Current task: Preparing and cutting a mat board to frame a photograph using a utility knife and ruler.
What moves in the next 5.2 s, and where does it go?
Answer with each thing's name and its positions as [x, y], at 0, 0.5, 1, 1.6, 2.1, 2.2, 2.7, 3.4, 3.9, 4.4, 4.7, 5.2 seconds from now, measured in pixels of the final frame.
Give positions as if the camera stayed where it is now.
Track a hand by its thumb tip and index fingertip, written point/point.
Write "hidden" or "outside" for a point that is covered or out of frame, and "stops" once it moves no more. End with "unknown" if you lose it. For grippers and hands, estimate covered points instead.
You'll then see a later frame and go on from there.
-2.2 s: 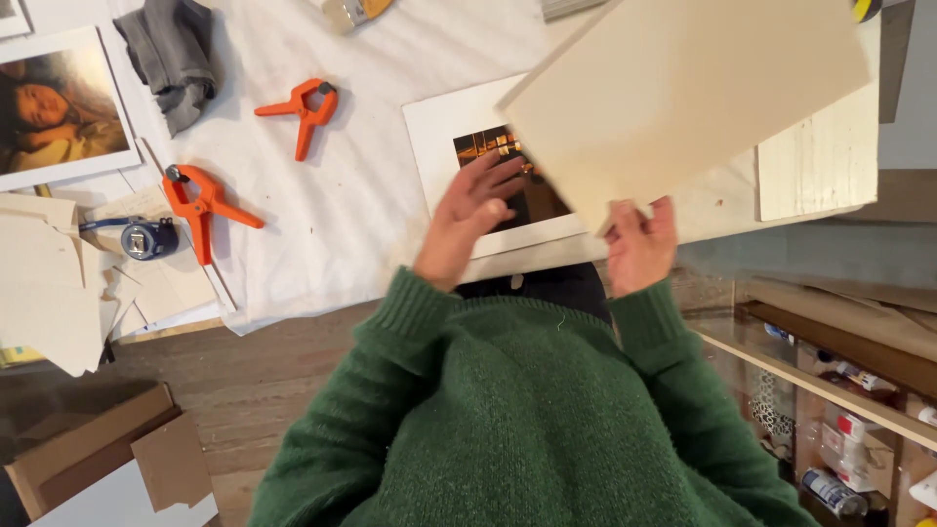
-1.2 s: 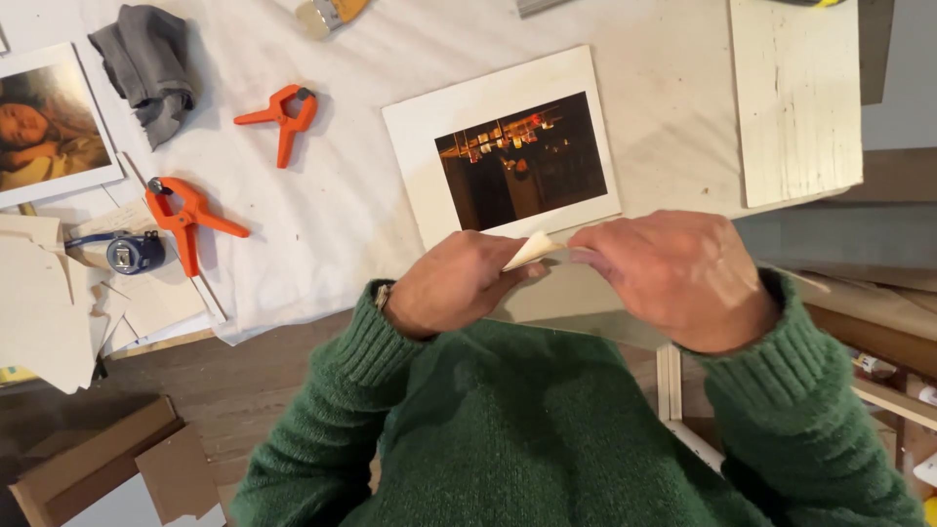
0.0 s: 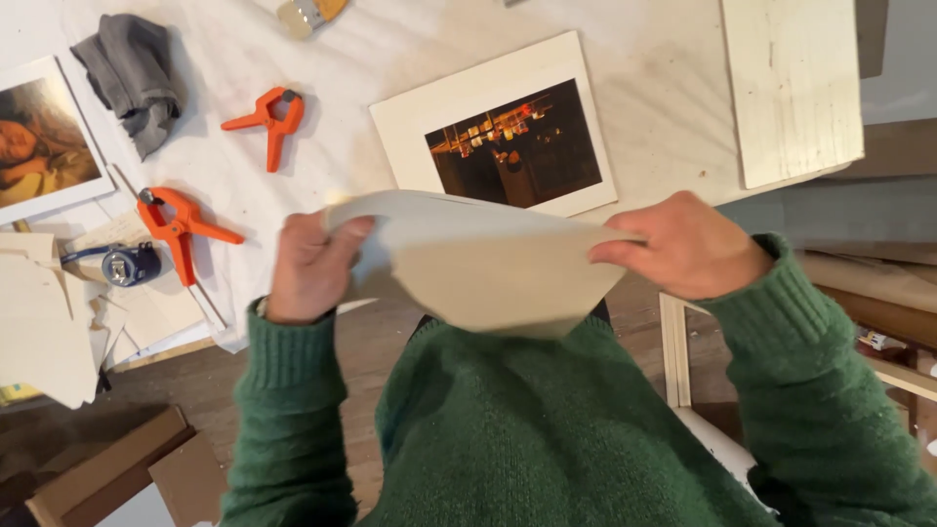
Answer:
beige paper sheet: [490, 263] [468, 186] [568, 109] [571, 175] [599, 205] [614, 181] [630, 156] [620, 165] [623, 166] [572, 225] [532, 245] [498, 224]
left hand: [372, 226]/[386, 227] [318, 199]/[339, 196] [424, 184]/[430, 175] [444, 233]/[455, 211] [462, 232]/[467, 198] [448, 216]/[433, 160] [468, 225]/[494, 220] [500, 235]/[485, 220] [469, 219]/[482, 223] [447, 220]/[453, 220] [439, 253]/[426, 222] [404, 260]/[399, 260]
right hand: [597, 257]/[611, 251] [598, 241]/[581, 237] [546, 223]/[539, 225] [697, 152]/[698, 133] [707, 204]/[688, 183] [710, 202]/[692, 181] [715, 192]/[718, 156] [699, 197]/[701, 166] [702, 199]/[703, 168] [654, 229]/[646, 211] [613, 251]/[604, 220] [598, 230]/[600, 224]

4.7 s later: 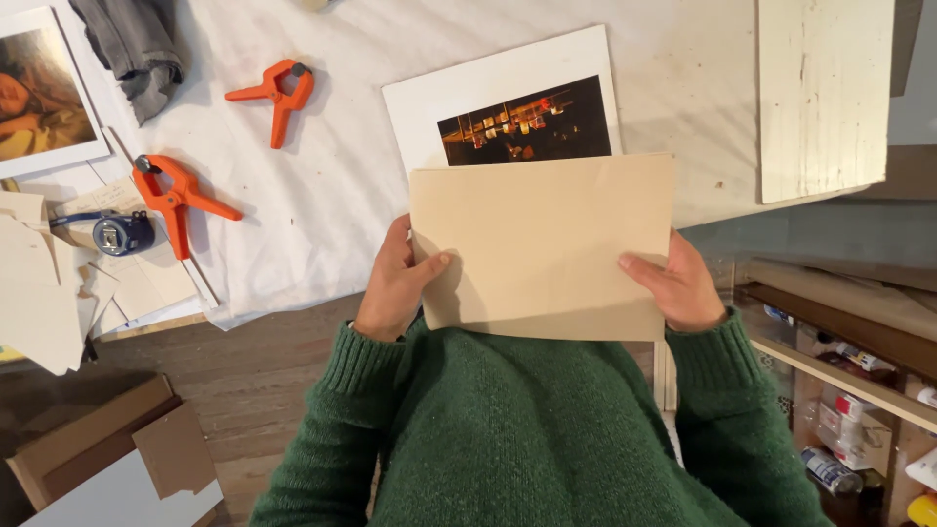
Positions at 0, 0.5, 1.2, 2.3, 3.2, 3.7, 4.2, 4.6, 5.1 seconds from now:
beige paper sheet: [542, 249] [510, 229] [512, 292] [496, 306] [486, 301] [497, 286] [498, 278] [499, 274] [524, 252]
left hand: [446, 251]/[434, 217] [411, 259]/[406, 259] [418, 274]/[398, 211] [403, 280]/[390, 251] [401, 276]/[387, 251] [406, 256]/[392, 233] [406, 248]/[393, 222] [407, 245]/[394, 219] [420, 233]/[412, 212]
right hand: [624, 261]/[617, 228] [612, 241]/[615, 236] [603, 238]/[593, 209] [559, 244]/[543, 227] [544, 233]/[532, 221] [561, 245]/[552, 227] [572, 277]/[568, 257] [572, 271]/[567, 254] [594, 243]/[590, 225]

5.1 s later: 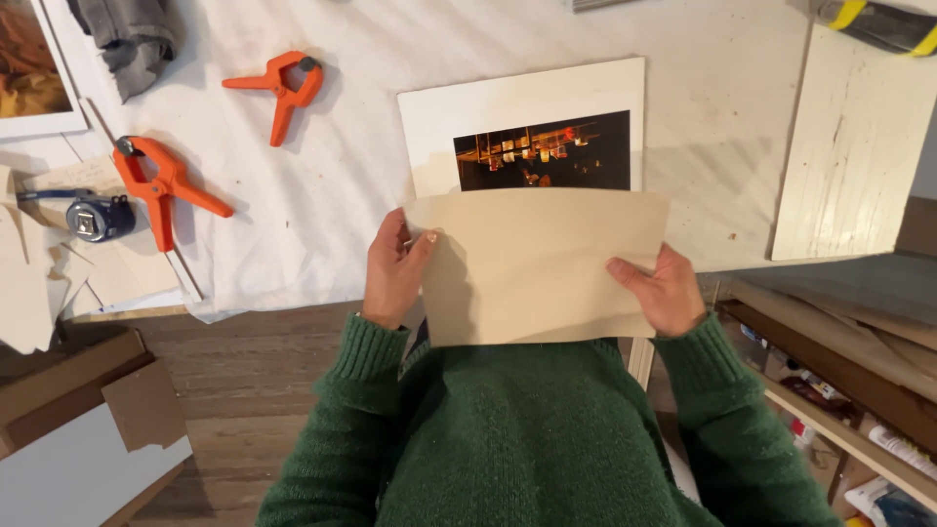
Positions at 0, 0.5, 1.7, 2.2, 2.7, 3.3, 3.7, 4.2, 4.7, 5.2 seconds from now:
beige paper sheet: [539, 266] [615, 200] [607, 230] [596, 205] [590, 191] [588, 190] [582, 189] [581, 187] [584, 187] [589, 182]
left hand: [431, 235]/[424, 209] [418, 240]/[415, 223] [517, 204]/[480, 136] [471, 161]/[470, 153] [463, 134]/[463, 122] [486, 182]/[479, 154] [485, 183]/[480, 154] [486, 181]/[480, 153] [488, 180]/[483, 152] [503, 294]/[506, 293]
right hand: [613, 265]/[610, 244] [688, 202]/[685, 179] [688, 205]/[686, 192] [665, 204]/[665, 188] [662, 198]/[661, 181] [659, 195]/[659, 180] [664, 200]/[670, 193] [675, 198]/[686, 202] [678, 196]/[692, 199] [614, 92]/[620, 73]

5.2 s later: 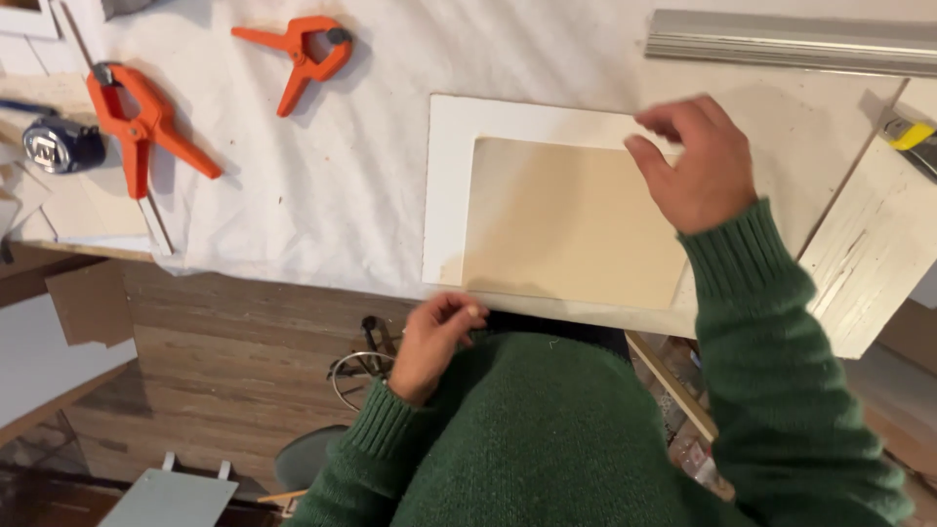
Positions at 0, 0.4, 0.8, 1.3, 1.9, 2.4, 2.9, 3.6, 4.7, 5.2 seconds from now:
beige paper sheet: [583, 222] [583, 222] [581, 225] [572, 242] [565, 228] [738, 238] [738, 240] [749, 242] [754, 227] [754, 227]
dark night photograph on white mat board: [534, 123] [534, 123] [529, 159] [526, 173] [650, 112] outside [892, 303] [869, 298] [843, 284] [843, 284]
left hand: [469, 310]/[472, 308] [507, 326]/[510, 315] [533, 314]/[530, 304] [536, 309]/[532, 302] [491, 272]/[486, 262] [737, 176]/[735, 153] [757, 174]/[793, 136] [769, 178]/[810, 149] [563, 91]/[583, 53] outside
right hand: [635, 140]/[648, 120] [601, 117]/[603, 113] [603, 124]/[603, 119] [592, 149]/[596, 144] [687, 163]/[675, 149] [694, 344]/[689, 327] [691, 345]/[685, 324] [686, 349]/[673, 326] [698, 360]/[689, 342] [698, 370]/[695, 351]

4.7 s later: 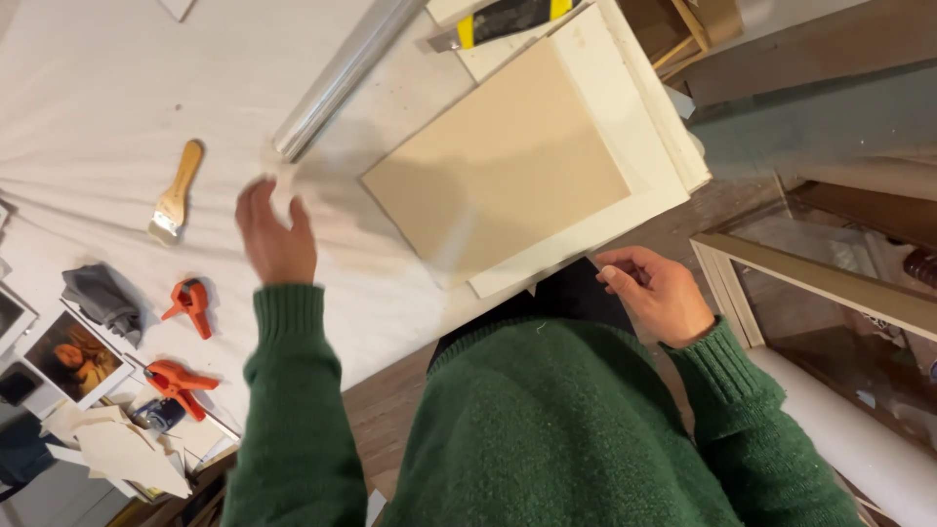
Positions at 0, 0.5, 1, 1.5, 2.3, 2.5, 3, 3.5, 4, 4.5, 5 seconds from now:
long metal ruler: [359, 62] [379, 15] [579, 199] [509, 276] [766, 199] [639, 54] [485, 145] [379, 222] [409, 183] [665, 119] [614, 117]
yellow and black utility knife: [505, 19] [505, 19] [505, 19] [505, 19] [505, 19] [505, 19] [505, 19] outside [542, 277] [721, 258] [690, 254]
small orange spring clamp: [190, 305] [190, 305] [190, 305] [190, 305] [190, 305] [190, 305] [190, 305] [190, 305] [190, 305] [223, 281] [437, 294]
left hand: [296, 203]/[273, 182] [310, 110]/[308, 88] [440, 211]/[436, 205] [427, 262]/[396, 261] [543, 276]/[564, 242] [571, 252]/[566, 232] [497, 222]/[507, 206] [429, 270]/[438, 260] [423, 274]/[420, 251] [236, 280]/[213, 260] [451, 278]/[408, 258]
right hand: [612, 273]/[604, 259] [592, 289]/[594, 269] [424, 230]/[433, 179] [586, 224]/[617, 269] [854, 172]/[866, 166] [857, 166]/[857, 135] [542, 186]/[542, 175] outside [530, 300]/[530, 270] [688, 276]/[691, 253] [670, 265]/[672, 241]

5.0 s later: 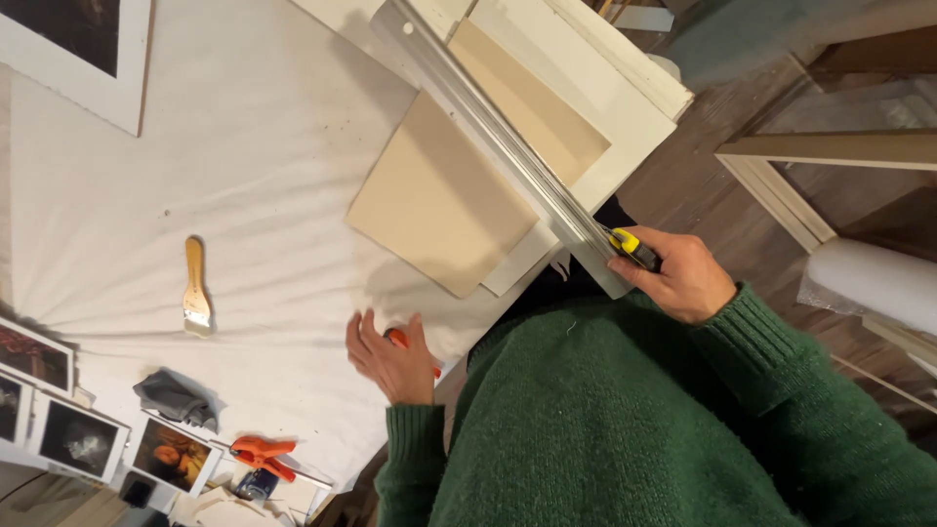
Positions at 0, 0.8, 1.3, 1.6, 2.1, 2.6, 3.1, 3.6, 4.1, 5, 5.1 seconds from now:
long metal ruler: [501, 146] [510, 142] [506, 144] [506, 141] [502, 136] [501, 124] [493, 125] [494, 121] [490, 121] stops
yellow and black utility knife: [634, 249] [645, 239] [648, 234] [651, 234] [650, 225] [661, 221] [649, 227] [639, 216] [634, 214] stops
small orange spring clamp: [400, 341] hidden hidden hidden hidden hidden hidden hidden hidden [377, 329] [377, 329]
left hand: [417, 319]/[369, 311] [504, 149]/[469, 105] [509, 147]/[462, 99] [510, 146]/[462, 97] [508, 141]/[457, 93] [536, 174]/[487, 116] [539, 185]/[495, 118] [545, 196]/[502, 119] stops
right hand: [614, 265]/[616, 238] [632, 246]/[625, 215] [638, 245]/[629, 214] [639, 243]/[632, 212] [638, 236]/[636, 207] [663, 241]/[671, 193] [658, 238]/[645, 211] [649, 233]/[646, 183] stops

